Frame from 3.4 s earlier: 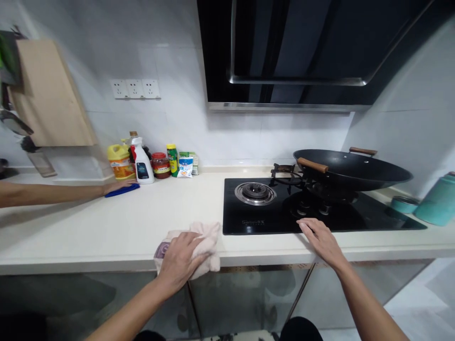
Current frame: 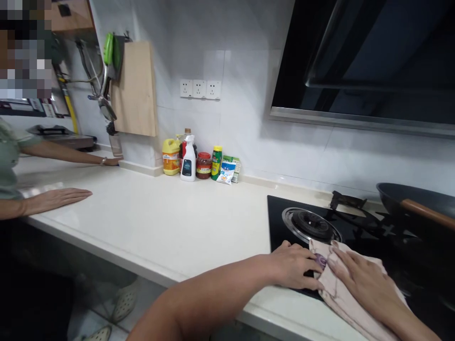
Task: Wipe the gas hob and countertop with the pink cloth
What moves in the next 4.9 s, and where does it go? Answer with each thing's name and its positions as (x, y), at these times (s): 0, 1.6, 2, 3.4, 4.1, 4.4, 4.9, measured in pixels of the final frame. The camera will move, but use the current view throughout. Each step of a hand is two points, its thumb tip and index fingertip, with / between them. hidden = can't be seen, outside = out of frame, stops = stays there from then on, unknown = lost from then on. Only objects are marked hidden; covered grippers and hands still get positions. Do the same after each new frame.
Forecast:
pink cloth: (352, 289) outside outside (356, 269) (355, 252) (367, 235) (404, 253)
left hand: (329, 291)/(326, 275) (327, 279)/(322, 270) (328, 277)/(323, 270) (322, 278)/(322, 269) (321, 277)/(323, 269) (319, 276)/(322, 268) (317, 274)/(321, 266)
right hand: (342, 268)/(336, 254) (416, 277)/(411, 267) (419, 261)/(398, 258) (339, 236)/(338, 232) (355, 269)/(335, 253) (362, 248)/(350, 235) (422, 252)/(414, 269)

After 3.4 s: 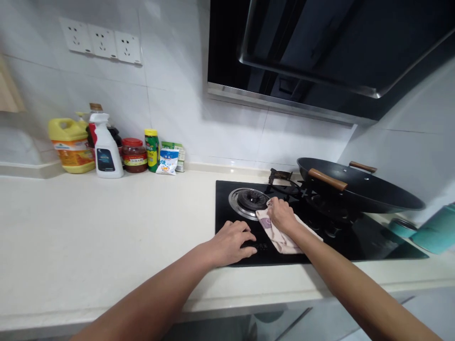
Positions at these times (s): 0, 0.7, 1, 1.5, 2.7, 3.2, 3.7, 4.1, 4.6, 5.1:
pink cloth: (283, 232) (282, 219) (290, 203) (310, 210) (355, 240) (341, 256) (283, 271) (260, 281) (369, 279) (410, 288)
left hand: (256, 251)/(257, 243) (255, 251)/(258, 243) (254, 251)/(257, 242) (253, 249)/(257, 241) (255, 248)/(257, 240) (258, 248)/(258, 241) (258, 240)/(258, 237) (256, 232)/(255, 236) (256, 232)/(255, 237) (258, 236)/(255, 239)
right hand: (272, 209)/(271, 206) (282, 233)/(269, 224) (287, 214)/(280, 205) (319, 207)/(315, 219) (349, 232)/(351, 225) (338, 248)/(340, 241) (276, 268)/(280, 255) (257, 286)/(263, 277) (362, 263)/(364, 265) (386, 260)/(389, 264)

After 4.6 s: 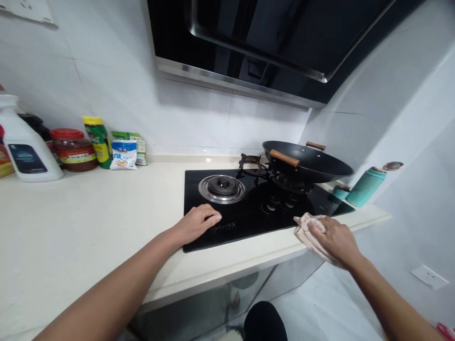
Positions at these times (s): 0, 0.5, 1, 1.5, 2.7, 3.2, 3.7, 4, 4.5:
pink cloth: (314, 236) (339, 236) (308, 239) (222, 268) (250, 202) (251, 193) (225, 182) (210, 176) (188, 187)
left hand: (221, 216)/(222, 221) (222, 219)/(222, 222) (222, 218)/(222, 222) (204, 215)/(206, 216) (176, 216)/(179, 218) (177, 220)/(177, 224) (179, 225)/(175, 228) (178, 224)/(174, 227) (171, 211)/(166, 221)
right hand: (309, 225)/(311, 226) (325, 219)/(328, 221) (297, 221)/(301, 226) (211, 251)/(216, 250) (241, 195)/(252, 189) (240, 186)/(249, 185) unknown

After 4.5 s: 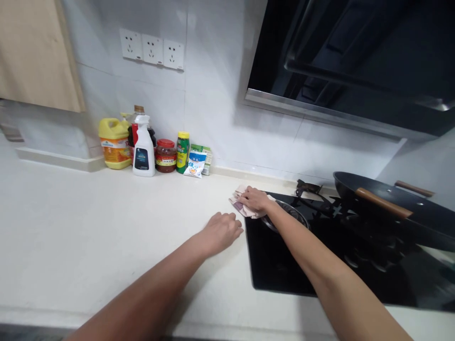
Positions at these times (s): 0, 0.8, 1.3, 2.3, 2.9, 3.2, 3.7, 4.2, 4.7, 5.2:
pink cloth: (249, 204) (259, 251) (253, 274) (250, 223) (250, 224) (249, 226) (250, 228) (258, 233) (286, 244) (287, 246)
left hand: (242, 229)/(235, 237) (233, 217)/(232, 218) (233, 221)/(234, 222) (235, 222)/(234, 227) (235, 222)/(234, 226) (235, 222)/(233, 226) (238, 222)/(238, 216) (241, 226)/(240, 219) (241, 229)/(239, 227) (240, 230)/(239, 229)
right hand: (239, 199)/(241, 202) (252, 262)/(254, 230) (253, 286)/(243, 263) (245, 228)/(259, 212) (242, 230)/(255, 215) (241, 226)/(254, 215) (244, 226)/(257, 216) (265, 233)/(270, 225) (300, 240)/(296, 232) (292, 236)/(287, 228)

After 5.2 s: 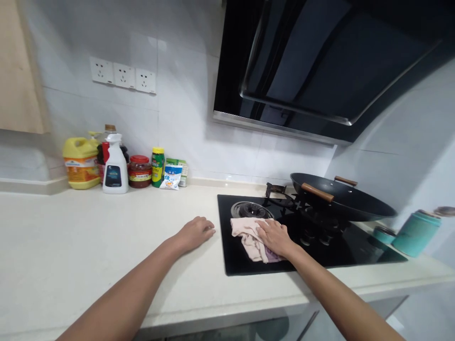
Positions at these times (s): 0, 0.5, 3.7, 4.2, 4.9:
pink cloth: (257, 240) (263, 242) (249, 202) (231, 210) (236, 231)
left hand: (214, 230)/(215, 231) (215, 230)/(215, 232) (215, 243)/(214, 245) (215, 241)/(214, 243) (214, 223)/(214, 226)
right hand: (259, 230)/(256, 224) (265, 224)/(261, 224) (251, 199)/(253, 204) (223, 202)/(233, 207) (226, 230)/(239, 233)

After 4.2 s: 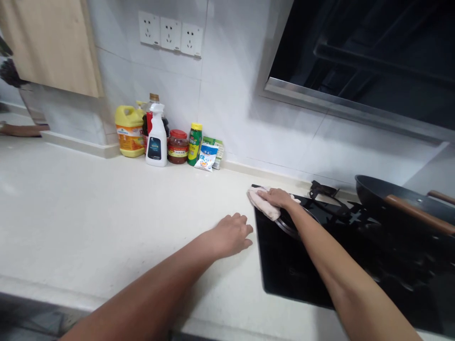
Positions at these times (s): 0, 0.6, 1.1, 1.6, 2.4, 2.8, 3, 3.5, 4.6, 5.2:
pink cloth: (267, 203) (274, 232) (279, 269) outside (295, 322) outside outside outside (92, 292) (268, 329)
left hand: (251, 240)/(249, 242) (251, 218)/(249, 220) (255, 230)/(252, 230) (262, 311)/(262, 287) outside/(322, 317) outside outside outside (99, 315)/(111, 278) outside/(279, 326)
right hand: (258, 193)/(268, 199) (262, 228)/(277, 235) (268, 291)/(268, 263) outside/(222, 299) outside outside/(442, 309) outside outside outside/(450, 326) outside/(448, 325)

